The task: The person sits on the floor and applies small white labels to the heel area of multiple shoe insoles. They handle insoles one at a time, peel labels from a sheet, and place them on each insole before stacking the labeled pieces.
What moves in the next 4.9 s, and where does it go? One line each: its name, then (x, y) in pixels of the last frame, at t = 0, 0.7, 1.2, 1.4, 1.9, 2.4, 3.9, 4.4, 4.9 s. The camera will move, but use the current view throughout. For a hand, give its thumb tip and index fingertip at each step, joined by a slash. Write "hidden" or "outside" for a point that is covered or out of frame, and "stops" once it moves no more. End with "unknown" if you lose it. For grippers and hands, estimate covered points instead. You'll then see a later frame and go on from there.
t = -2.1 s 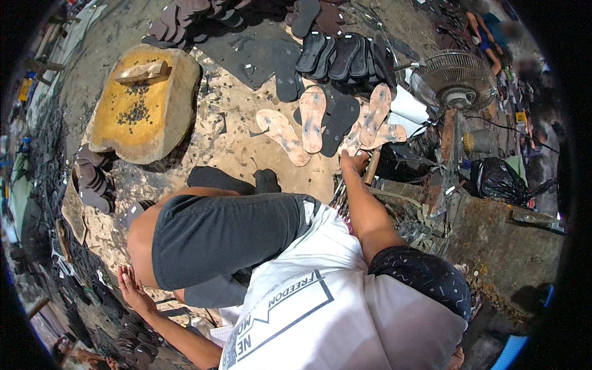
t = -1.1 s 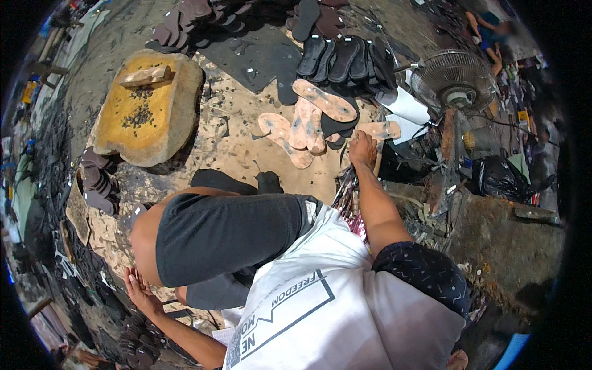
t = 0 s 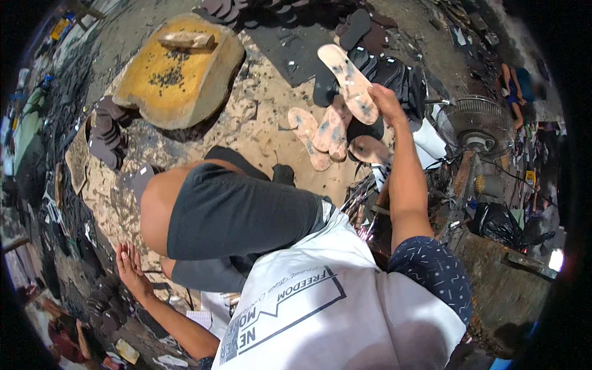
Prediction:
dark grey sole template: (324, 83) (324, 71) (343, 77) (336, 108) (318, 116) (322, 110) (128, 157) (144, 198) (138, 196)
pink sole template: (349, 83) (342, 102) (342, 102) (342, 102) (342, 102) (342, 102) hidden hidden hidden
left hand: (121, 254)/(119, 243) (126, 258)/(125, 250) (125, 256)/(124, 248) (123, 243)/(122, 233) (121, 253)/(121, 244) (121, 256)/(120, 247) (167, 178)/(132, 166) (173, 222)/(148, 214) (170, 218)/(138, 216)
right hand: (367, 90)/(363, 90) (304, 108)/(319, 93) (359, 92)/(360, 85) (360, 124)/(359, 119) (322, 127)/(336, 123) (321, 117)/(327, 115) (147, 148)/(151, 145) (159, 169)/(156, 158) (155, 124)/(154, 133)

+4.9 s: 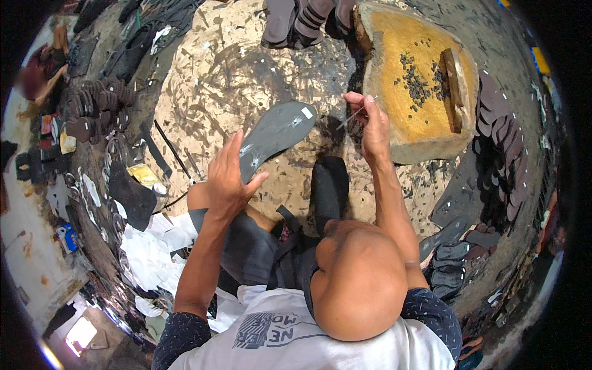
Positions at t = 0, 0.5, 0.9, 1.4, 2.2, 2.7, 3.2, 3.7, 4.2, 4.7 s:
dark grey sole template: (274, 136) (272, 136) (279, 125) (272, 129) (273, 131) (268, 131) (271, 125) (250, 121) (276, 130) (266, 133)
thin marking pen: (350, 118) (308, 111) (257, 132) (266, 153) (324, 98) (300, 105) (263, 143) (336, 93) (319, 102) (280, 113)
left hand: (260, 171)/(239, 131) (261, 166)/(237, 129) (263, 168)/(231, 126) (260, 165)/(233, 126) (260, 165)/(238, 129) (260, 165)/(234, 127) (258, 164)/(231, 126) (241, 151)/(211, 118) (261, 163)/(245, 125) (262, 162)/(236, 122)
right hand: (364, 98)/(349, 96) (311, 112)/(314, 108) (255, 139)/(257, 133) (263, 152)/(266, 145) (326, 94)/(327, 91) (301, 109)/(304, 103) (259, 146)/(261, 142) (333, 90)/(334, 86) (319, 103)/(322, 100) (278, 119)/(280, 113)

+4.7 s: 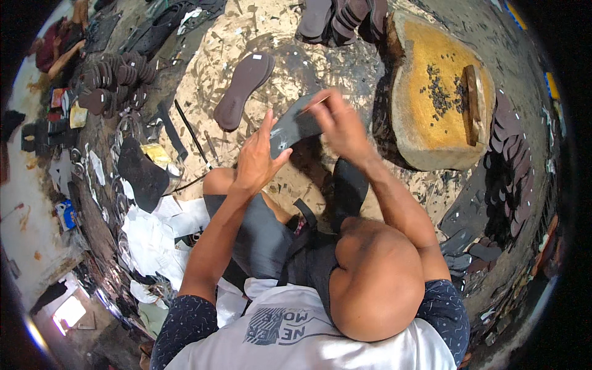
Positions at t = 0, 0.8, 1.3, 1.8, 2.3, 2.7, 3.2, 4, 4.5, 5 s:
dark grey sole template: (296, 124) (270, 99) (302, 120) (305, 115) (289, 112) (304, 120) (301, 120) (254, 83) (303, 116) (301, 115)
brown insole: hidden (290, 103) (259, 96) (259, 96) (259, 96) (259, 96) (259, 96) hidden hidden hidden
thin marking pen: (314, 105) (373, 91) (358, 92) (290, 116) (310, 110) (356, 98) (336, 100) (357, 91) (350, 89) (336, 98)
left hand: (287, 153)/(268, 108) (267, 133)/(242, 95) (287, 150)/(267, 113) (288, 150)/(266, 111) (275, 143)/(257, 107) (287, 147)/(270, 110) (286, 149)/(269, 111) (253, 117)/(232, 88) (290, 147)/(271, 113) (289, 145)/(274, 112)
right hand: (312, 110)/(315, 105) (369, 89)/(370, 87) (357, 90)/(359, 88) (293, 117)/(295, 112) (313, 111)/(313, 107) (357, 95)/(359, 92) (337, 97)/(339, 94) (353, 91)/(354, 88) (350, 88)/(351, 85) (338, 96)/(341, 93)

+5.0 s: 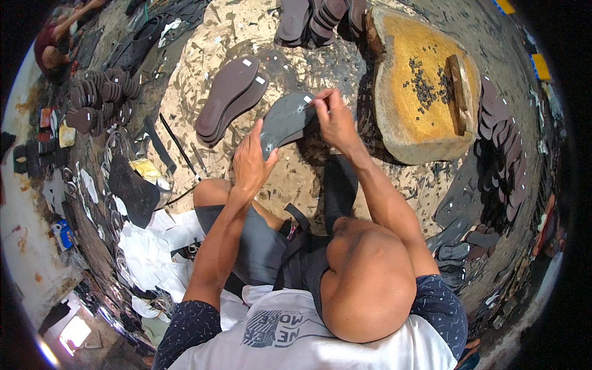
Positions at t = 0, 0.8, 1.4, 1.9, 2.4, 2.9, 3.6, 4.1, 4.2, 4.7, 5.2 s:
dark grey sole template: (285, 120) (277, 113) (289, 124) (287, 122) (292, 119) (285, 125) (284, 127) (294, 119) (275, 109) (298, 113) (246, 88)
thin marking pen: (319, 100) (284, 119) (339, 99) (315, 94) (276, 142) (340, 97) (305, 102) (276, 143) (296, 107) (284, 135) (344, 92)
left hand: (275, 151)/(258, 119) (263, 143)/(244, 111) (275, 153)/(260, 120) (276, 152)/(254, 118) (273, 152)/(257, 118) (266, 147)/(251, 116) (276, 154)/(260, 121) (273, 152)/(267, 120) (261, 139)/(252, 107) (281, 144)/(270, 112) (242, 119)/(229, 90)
right hand: (321, 98)/(323, 94) (288, 118)/(288, 115) (336, 98)/(338, 95) (310, 99)/(312, 96) (279, 136)/(281, 132) (338, 95)/(339, 92) (303, 104)/(306, 102) (279, 135)/(281, 132) (297, 110)/(297, 109) (287, 134)/(289, 130) (347, 90)/(348, 89)

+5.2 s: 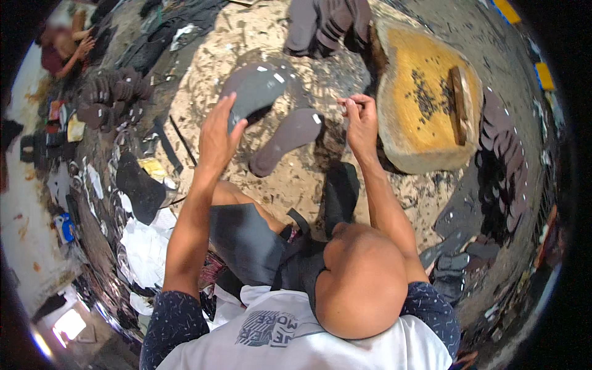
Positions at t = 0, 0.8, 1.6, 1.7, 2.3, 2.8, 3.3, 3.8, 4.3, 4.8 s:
dark grey sole template: (253, 94) (296, 133) (233, 82) (229, 84) (294, 133) (289, 136) (299, 130) (299, 127) (240, 77) (269, 77)
thin marking pen: (348, 102) (319, 115) (343, 105) (344, 105) (332, 108) (303, 124) (279, 143) (287, 146) (360, 120) (365, 116)
left hand: (248, 125)/(237, 95) (283, 160)/(271, 131) (226, 117)/(210, 92) (226, 115)/(209, 91) (284, 160)/(270, 133) (285, 160)/(261, 130) (279, 161)/(256, 130) (285, 160)/(270, 128) (236, 117)/(221, 83) (260, 101)/(254, 93)
right hand: (351, 100)/(351, 99) (319, 113)/(322, 111) (342, 102)/(342, 101) (344, 103)/(344, 101) (334, 105)/(334, 104) (303, 121)/(304, 117) (280, 143)/(282, 139) (292, 142)/(293, 136) (357, 120)/(358, 117) (368, 113)/(364, 107)

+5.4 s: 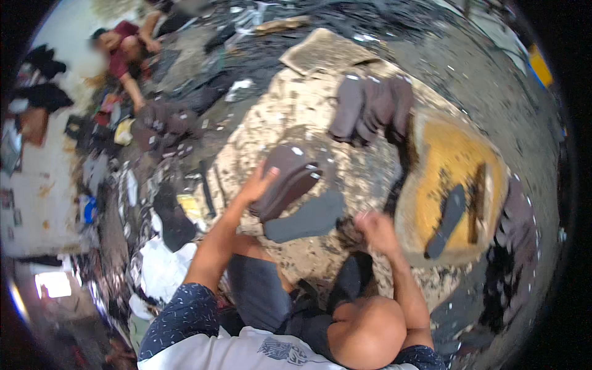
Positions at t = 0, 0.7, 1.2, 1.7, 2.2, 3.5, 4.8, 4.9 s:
dark grey sole template: (446, 220) (446, 220) (446, 220) (446, 220) (446, 220) (439, 225) (358, 233) (341, 232)
small pile of brown insoles: (285, 181) (234, 170) stops
thick stack of brown insoles: (371, 108) (371, 108) (371, 104) (366, 121) (317, 186) (321, 215) (347, 238) (347, 238)
left hand: (270, 172)/(255, 159) (216, 150)/(205, 145) (359, 104)/(333, 93) (349, 117)/(343, 113) (332, 203)/(291, 165) (330, 238)/(291, 185) (334, 271)/(343, 232) (319, 263)/(326, 233)
right hand: (363, 216)/(365, 216) (308, 178)/(311, 175) (385, 100)/(406, 109) (373, 120)/(385, 125) (342, 201)/(338, 198) (447, 195)/(462, 189) (392, 217)/(392, 207) (371, 213)/(373, 203)

